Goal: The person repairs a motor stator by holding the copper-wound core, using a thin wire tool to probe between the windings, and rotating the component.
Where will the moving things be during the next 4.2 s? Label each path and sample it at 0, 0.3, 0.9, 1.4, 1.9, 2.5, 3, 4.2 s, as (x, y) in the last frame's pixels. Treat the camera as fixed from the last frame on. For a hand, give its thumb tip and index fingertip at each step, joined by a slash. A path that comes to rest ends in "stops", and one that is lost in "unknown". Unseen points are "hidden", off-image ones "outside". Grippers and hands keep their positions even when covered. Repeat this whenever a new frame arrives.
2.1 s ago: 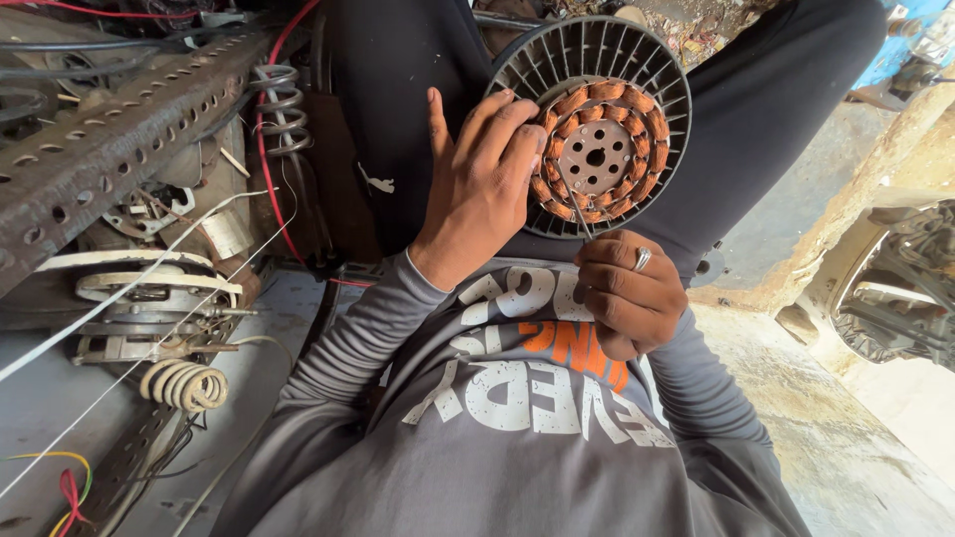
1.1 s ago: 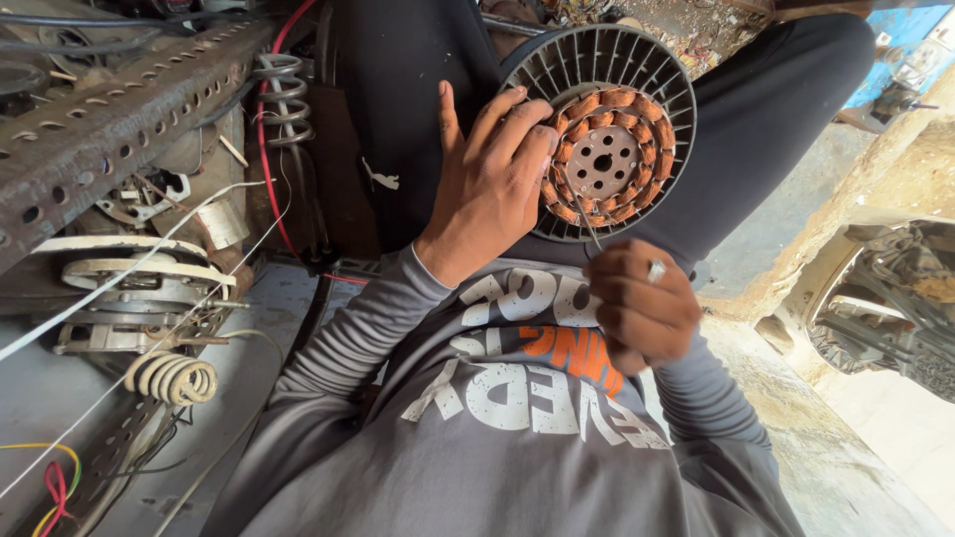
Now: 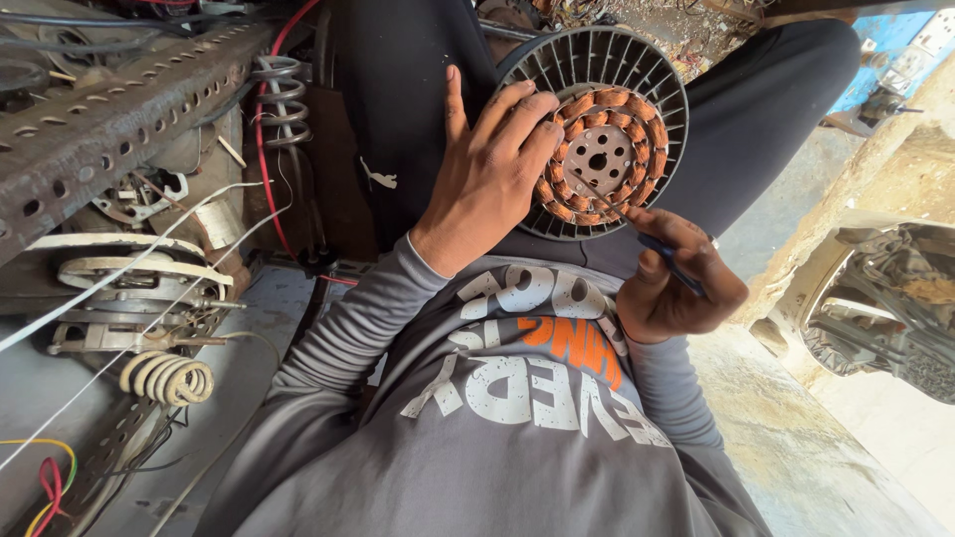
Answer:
thin blue-handled screwdriver: (639, 234) (631, 230) (620, 218) (612, 214) (620, 223) (623, 222) (611, 205) (684, 244)
left hand: (544, 147)/(550, 131) (544, 148)/(550, 130) (544, 145)/(549, 129) (547, 145)/(549, 133) (547, 146)/(547, 134) (549, 154)/(547, 143) (551, 158)/(552, 145) (556, 187)/(553, 173)
right hand: (647, 253)/(693, 251) (636, 246)/(678, 245) (622, 234)/(666, 239) (620, 223)/(658, 216) (625, 229)/(666, 234) (617, 224)/(657, 227) (618, 206)/(652, 218) (697, 258)/(738, 262)

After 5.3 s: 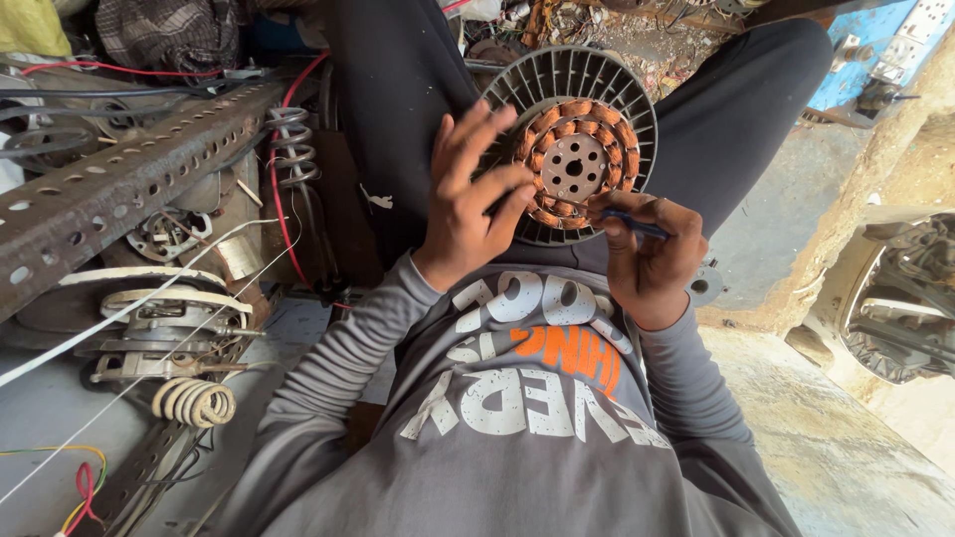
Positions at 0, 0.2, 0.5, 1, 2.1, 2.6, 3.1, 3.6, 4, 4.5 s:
thin blue-handled screwdriver: (604, 213) (597, 219) (602, 234) (584, 238) (579, 231) (599, 243) (591, 238) (595, 243) (614, 237) (607, 224)
left hand: (535, 190)/(533, 179) (542, 181)/(527, 169) (542, 180)/(520, 171) (540, 179)/(520, 174) (538, 177)/(518, 173) (542, 180)/(522, 176) (542, 183)/(522, 178) (532, 184)/(512, 173) (514, 168)/(497, 157) (499, 177)/(491, 167)
right hand: (609, 214)/(644, 210) (611, 222)/(644, 221) (612, 237)/(646, 238) (587, 234)/(612, 244) (581, 230)/(605, 233) (600, 242)/(609, 232) (589, 237)/(622, 244) (603, 248)/(637, 251) (625, 246)/(663, 248) (615, 233)/(652, 229)

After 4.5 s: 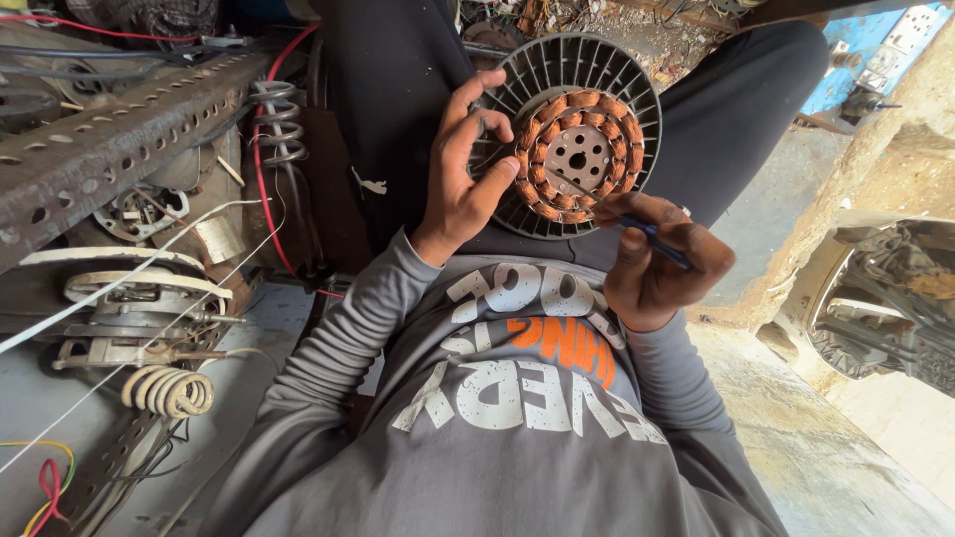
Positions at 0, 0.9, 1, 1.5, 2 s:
copper-wound motor stator: (579, 157) (575, 158) (570, 158) (570, 166) outside
thin blue-handled screwdriver: (624, 219) (685, 221) (738, 212) (793, 64) hidden
left hand: (510, 163)/(502, 152) (544, 193)/(522, 125) (562, 232)/(541, 115) (561, 225)/(609, 108) (495, 51)/outside
right hand: (631, 229)/(670, 227) (700, 231)/(734, 232) (762, 222)/(792, 224) (810, 83)/(825, 65) outside

